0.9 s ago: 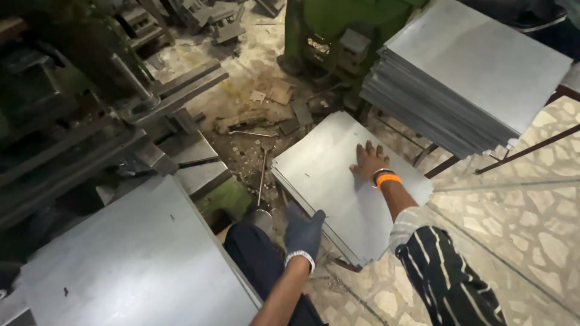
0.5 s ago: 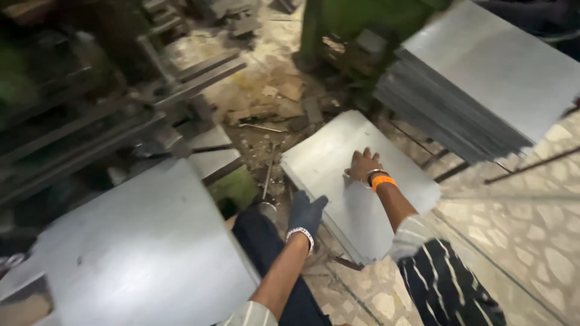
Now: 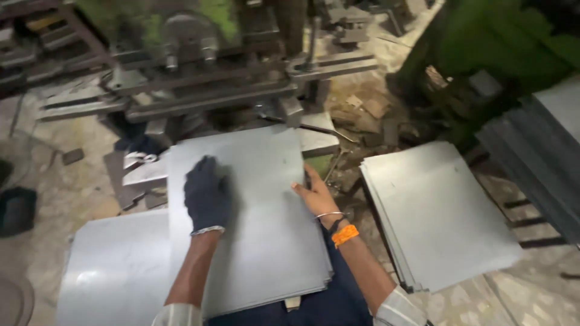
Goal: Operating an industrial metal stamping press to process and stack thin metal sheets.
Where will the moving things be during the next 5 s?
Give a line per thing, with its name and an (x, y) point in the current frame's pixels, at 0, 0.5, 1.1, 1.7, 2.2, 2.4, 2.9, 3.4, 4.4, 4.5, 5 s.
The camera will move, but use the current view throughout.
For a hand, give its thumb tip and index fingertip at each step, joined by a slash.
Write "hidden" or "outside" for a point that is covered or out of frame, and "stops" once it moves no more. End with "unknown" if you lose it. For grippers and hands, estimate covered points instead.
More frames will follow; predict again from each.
bunch of thin grey metal sheets: (246, 217) (240, 212) (232, 209) (232, 209) (229, 209) (234, 213) (247, 215) (246, 216) (248, 216) (252, 217) (272, 213)
left hand: (224, 177)/(212, 157) (198, 207)/(177, 201) (204, 224)/(160, 197) (199, 225)/(166, 198) (186, 219)/(163, 200) (188, 183)/(164, 163) (257, 142)/(245, 124) (262, 148)/(250, 131) (205, 163)/(173, 161) (211, 161)/(179, 161) (243, 152)/(213, 151)
right hand: (291, 185)/(301, 165) (292, 190)/(306, 174) (275, 194)/(301, 174) (269, 198)/(295, 175) (282, 198)/(301, 177) (281, 183)/(305, 170) (290, 180)/(302, 176) (281, 179)/(299, 172) (290, 162)/(304, 161) (296, 162)/(307, 158) (338, 173)/(347, 172)

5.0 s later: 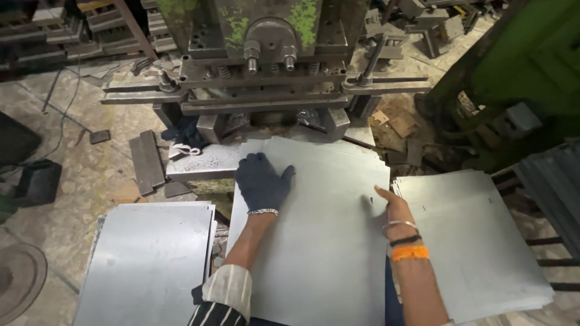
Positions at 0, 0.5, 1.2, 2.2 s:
bunch of thin grey metal sheets: (314, 231) (326, 232) (376, 199) (466, 228)
left hand: (294, 167)/(262, 162) (281, 173)/(262, 161) (365, 140)/(323, 135) (417, 228)/(409, 235)
right hand: (379, 195)/(385, 194) (385, 182)/(391, 181) (463, 164)/(467, 158) (486, 214)/(512, 207)

